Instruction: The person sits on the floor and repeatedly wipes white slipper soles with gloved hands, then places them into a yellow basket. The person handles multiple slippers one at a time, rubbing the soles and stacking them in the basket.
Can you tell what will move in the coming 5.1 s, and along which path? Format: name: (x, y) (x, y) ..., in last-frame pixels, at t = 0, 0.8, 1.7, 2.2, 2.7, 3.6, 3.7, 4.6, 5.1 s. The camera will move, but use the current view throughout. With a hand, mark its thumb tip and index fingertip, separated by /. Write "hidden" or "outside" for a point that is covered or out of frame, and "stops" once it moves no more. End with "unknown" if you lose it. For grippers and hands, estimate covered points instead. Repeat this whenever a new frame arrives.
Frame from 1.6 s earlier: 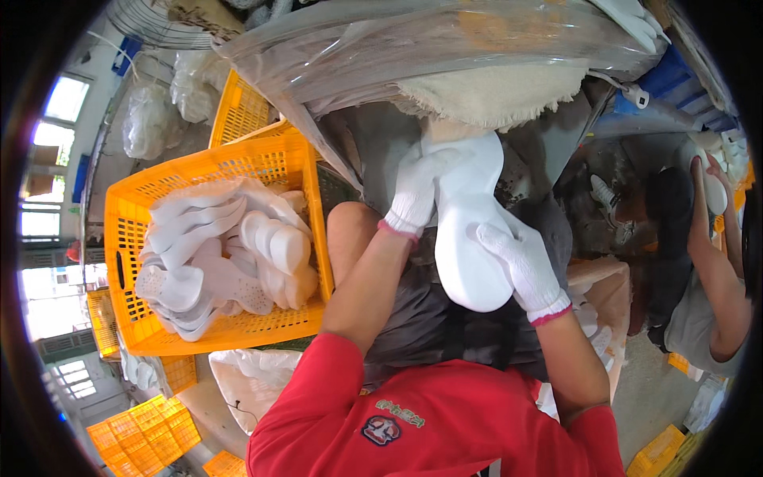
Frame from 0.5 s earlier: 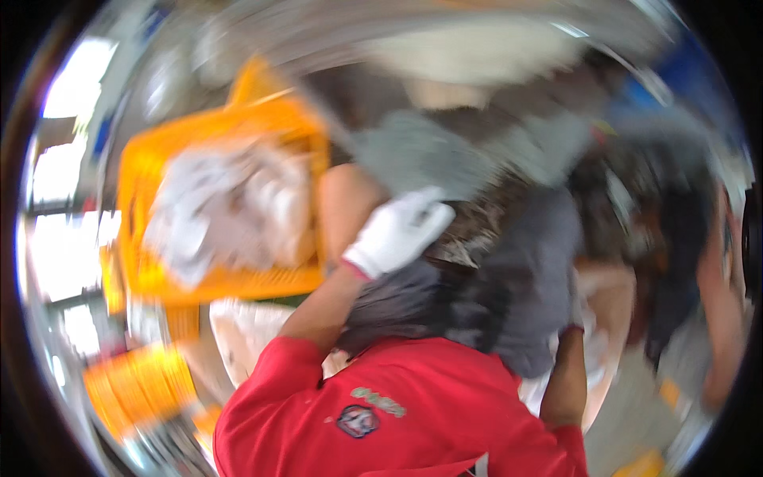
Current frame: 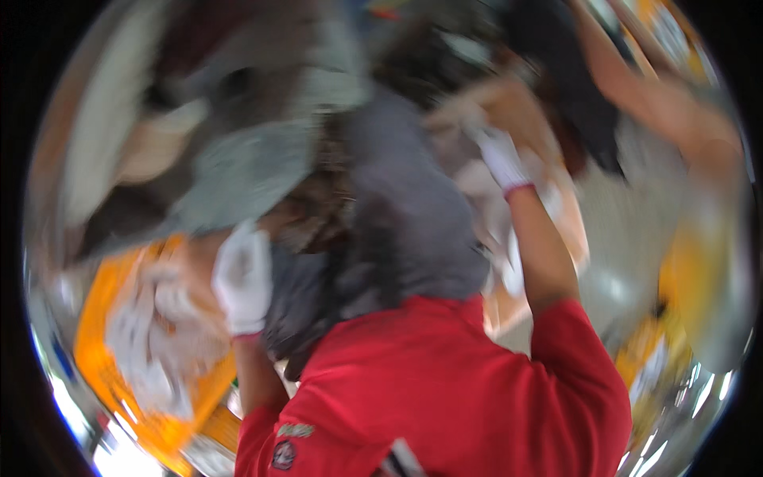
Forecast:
white slipper sole: hidden hidden (119, 340) (120, 306) (177, 318) (304, 195) (361, 142) (311, 64) (274, 136)
left hand: (258, 236)/(250, 226) (264, 197)/(258, 192) (140, 353)/(129, 355) (155, 300)/(147, 295) (203, 333)/(189, 317) (307, 246)/(294, 223) (282, 177)/(286, 150) (277, 59)/(280, 49) (260, 132)/(245, 131)
right hand: (470, 136)/(469, 131) (496, 247)/(518, 238) (504, 145)/(501, 130) (465, 144)/(461, 130) (440, 147)/(441, 135) (393, 183)/(386, 151) (429, 188)/(426, 151) (302, 75)/(301, 32) (265, 49)/(271, 54)

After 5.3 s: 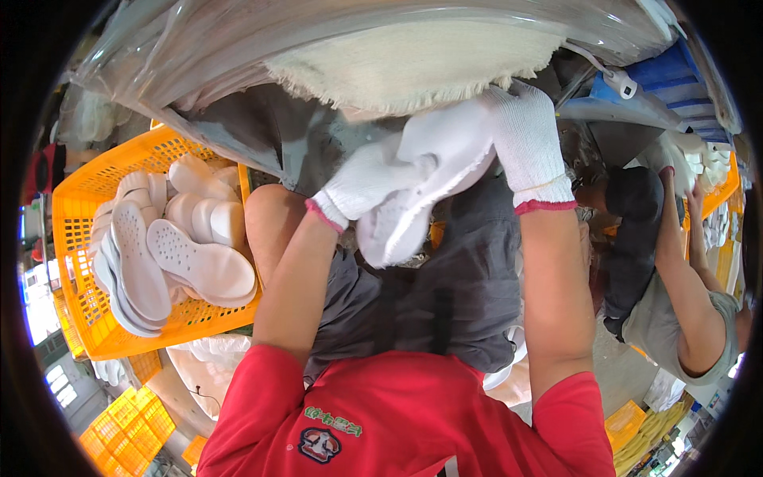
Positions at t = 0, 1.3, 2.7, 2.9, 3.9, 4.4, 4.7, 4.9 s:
white slipper sole: (427, 176) (488, 107) (420, 189) (418, 138) (411, 172) (414, 165) (406, 145) (403, 125)
left hand: (440, 168)/(424, 148) (448, 85)/(459, 88) (382, 115)/(431, 119) (387, 97)/(422, 104) (377, 71)/(415, 86) (364, 89)/(410, 90) (407, 114)/(424, 116) (352, 107)/(400, 103)
right hand: (477, 98)/(477, 98) (488, 126)/(529, 91) (432, 227)/(413, 194) (408, 163)/(399, 121) (387, 148)/(379, 136) (374, 206)/(410, 153) (382, 182)/(413, 143) (372, 160)/(396, 125)

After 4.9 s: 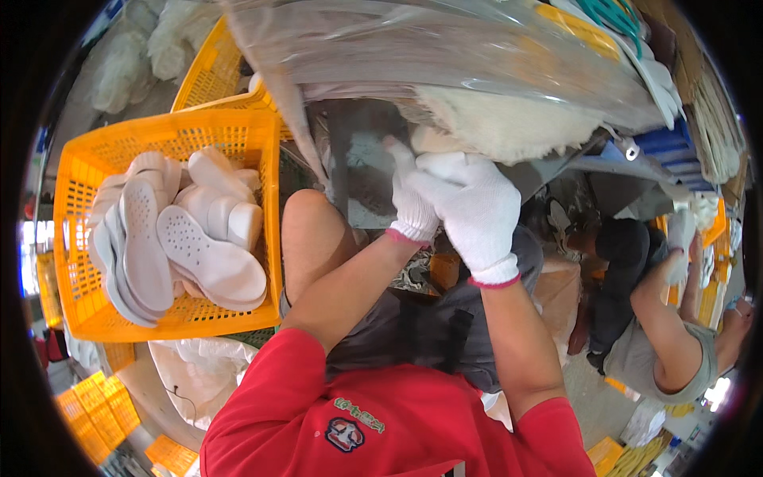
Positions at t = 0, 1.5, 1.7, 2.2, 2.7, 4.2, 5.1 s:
white slipper sole: (441, 165) (546, 292) hidden hidden hidden hidden hidden
stack of white slipper soles: (134, 250) (134, 250) (134, 250) (143, 258) (104, 240) (125, 272) (125, 272)
white perforated slipper sole: hidden hidden hidden hidden hidden (170, 242) (177, 278)
white perforated slipper sole: hidden hidden hidden hidden hidden (303, 279) (260, 298)
left hand: (395, 139)/(436, 142) (448, 191)/(444, 214) (484, 251)/(471, 244) (126, 260)/(123, 264) (90, 278)/(90, 274) (160, 245)/(157, 233) (157, 256)/(155, 238)
right hand: (419, 191)/(441, 164) (524, 339)/(527, 329) (562, 312)/(564, 306) (573, 267)/(573, 258) (510, 271)/(510, 252) (322, 291)/(321, 279) (277, 303)/(275, 291)

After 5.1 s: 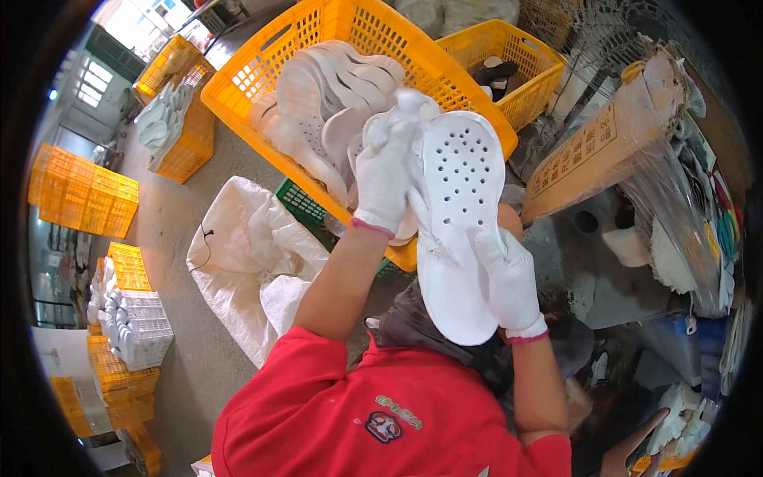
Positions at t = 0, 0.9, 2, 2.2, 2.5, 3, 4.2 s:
white perforated slipper sole: (460, 227) (445, 219) (451, 201) (441, 209) (444, 247) (462, 277) (547, 337)
left hand: (406, 129)/(408, 118) (413, 219)/(407, 219) (422, 189)/(422, 191) (430, 170)/(415, 158) (447, 161)/(452, 162) (381, 115)/(380, 109) (571, 334)/(564, 315)
right hand: (477, 239)/(470, 232) (459, 238)/(473, 213) (458, 221)/(473, 203) (445, 236)/(462, 214) (461, 245)/(516, 201) (511, 293)/(543, 260) (610, 341)/(598, 322)

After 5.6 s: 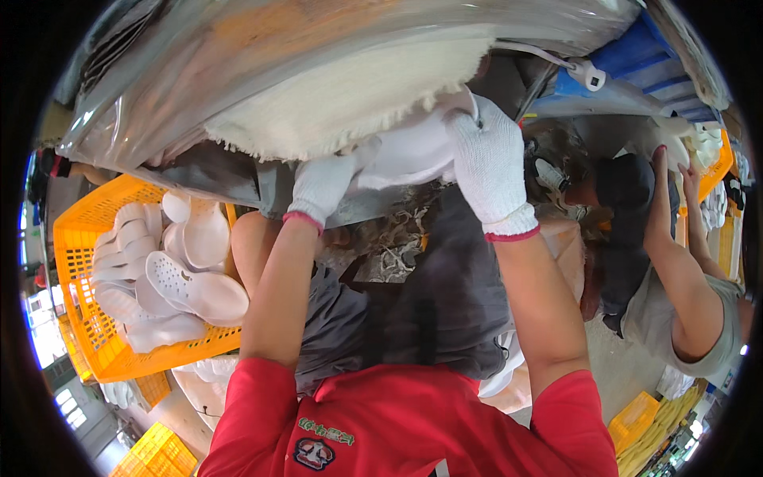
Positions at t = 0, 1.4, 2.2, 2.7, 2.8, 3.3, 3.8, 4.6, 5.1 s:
white perforated slipper sole: (411, 149) (479, 120) (409, 145) (422, 209) (451, 205) (425, 162) (377, 173) (373, 159) (359, 147)
left hand: (376, 149)/(352, 149) (435, 100)/(440, 99) (389, 147)/(351, 138) (431, 163)/(434, 161) (440, 151)/(452, 153) (401, 132)/(417, 135) (333, 118)/(384, 108) (366, 124)/(386, 118) (350, 124)/(382, 120)
right hand: (457, 116)/(450, 102) (470, 141)/(528, 97) (451, 108)/(456, 90) (452, 115)/(449, 103) (452, 141)/(461, 114) (452, 226)/(438, 177) (386, 212)/(374, 188) (351, 178)/(350, 153) (351, 174)/(345, 152)

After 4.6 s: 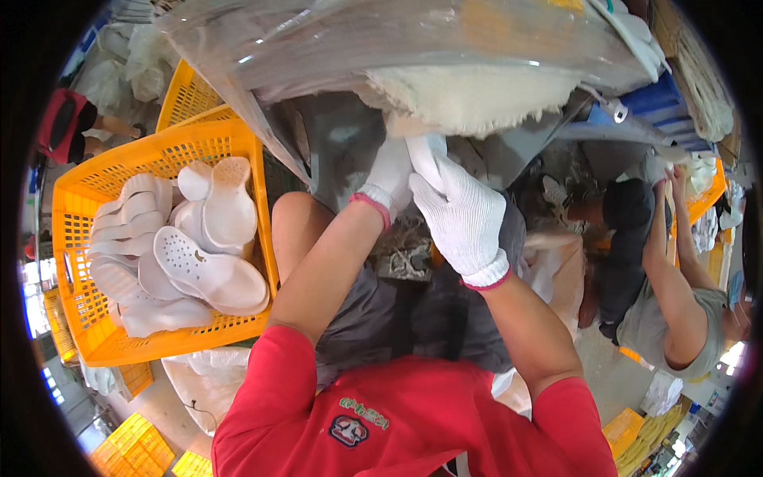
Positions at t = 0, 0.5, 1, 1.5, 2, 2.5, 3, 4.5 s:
white perforated slipper sole: (427, 161) (413, 149) (424, 148) (433, 158) (422, 206) (423, 200) (424, 172) (444, 236)
left hand: (415, 129)/(432, 126) (399, 126)/(427, 128) (400, 142)/(399, 138) (441, 152)/(442, 141) (425, 111)/(446, 120) (392, 122)/(440, 126) (413, 132)/(440, 129) (394, 139)/(436, 138)
right hand: (417, 175)/(421, 152) (414, 171)/(412, 150) (410, 160)/(418, 149) (421, 170)/(432, 160) (395, 203)/(398, 160) (407, 268)/(439, 200) (412, 197)/(431, 167) (428, 201)/(436, 155)

